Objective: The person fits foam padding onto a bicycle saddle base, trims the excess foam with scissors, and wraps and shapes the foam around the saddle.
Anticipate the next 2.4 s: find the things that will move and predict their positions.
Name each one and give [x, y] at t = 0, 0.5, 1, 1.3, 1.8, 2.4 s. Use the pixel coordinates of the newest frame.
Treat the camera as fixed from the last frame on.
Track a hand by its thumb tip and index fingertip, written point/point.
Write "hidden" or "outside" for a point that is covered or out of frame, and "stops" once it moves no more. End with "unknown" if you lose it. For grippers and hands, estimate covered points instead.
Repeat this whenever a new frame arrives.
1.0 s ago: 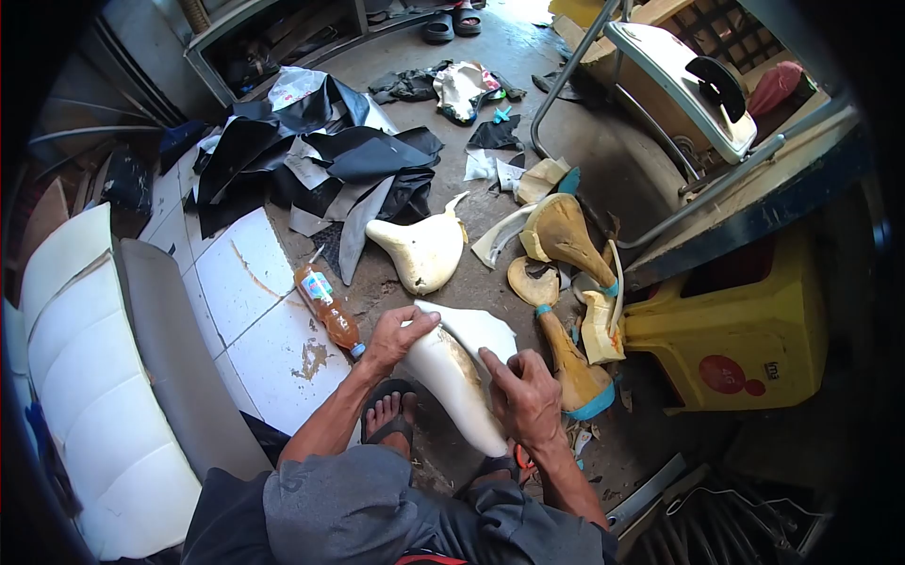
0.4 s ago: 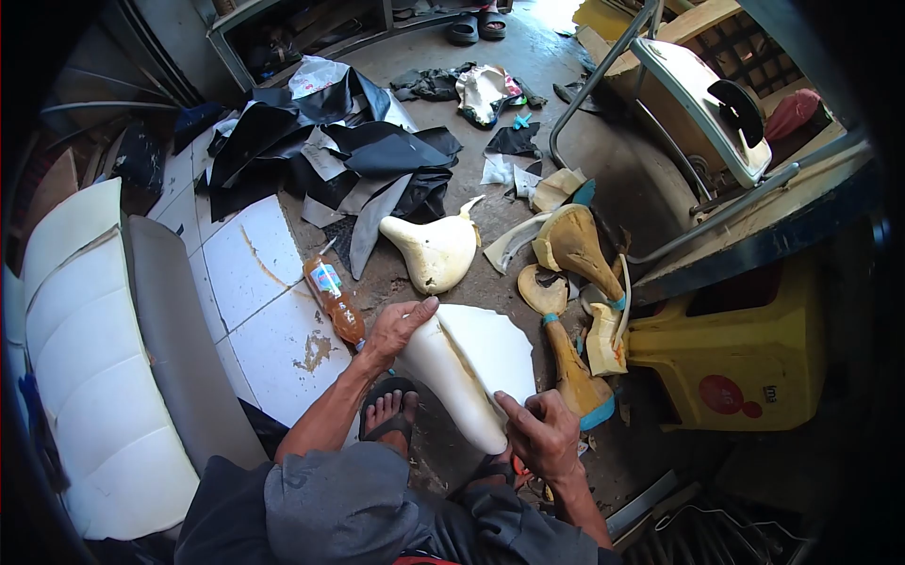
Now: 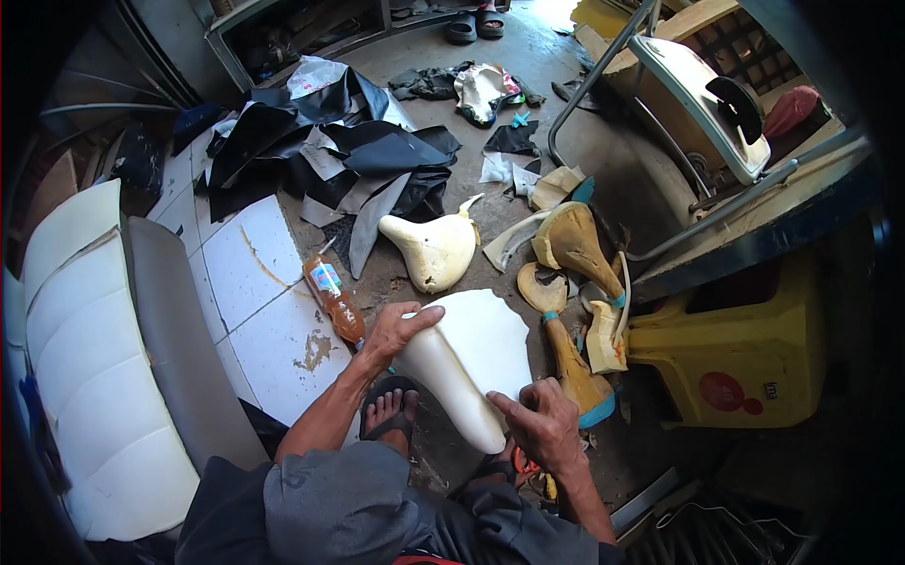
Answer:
white foam sheet: [488, 343] [489, 340] [487, 322] [483, 317] [484, 313] [490, 310]
right hand: [515, 417]/[494, 395] [530, 359]/[532, 349] [506, 370]/[531, 332] [496, 370]/[524, 332] [484, 373]/[530, 334] [478, 378]/[517, 335]

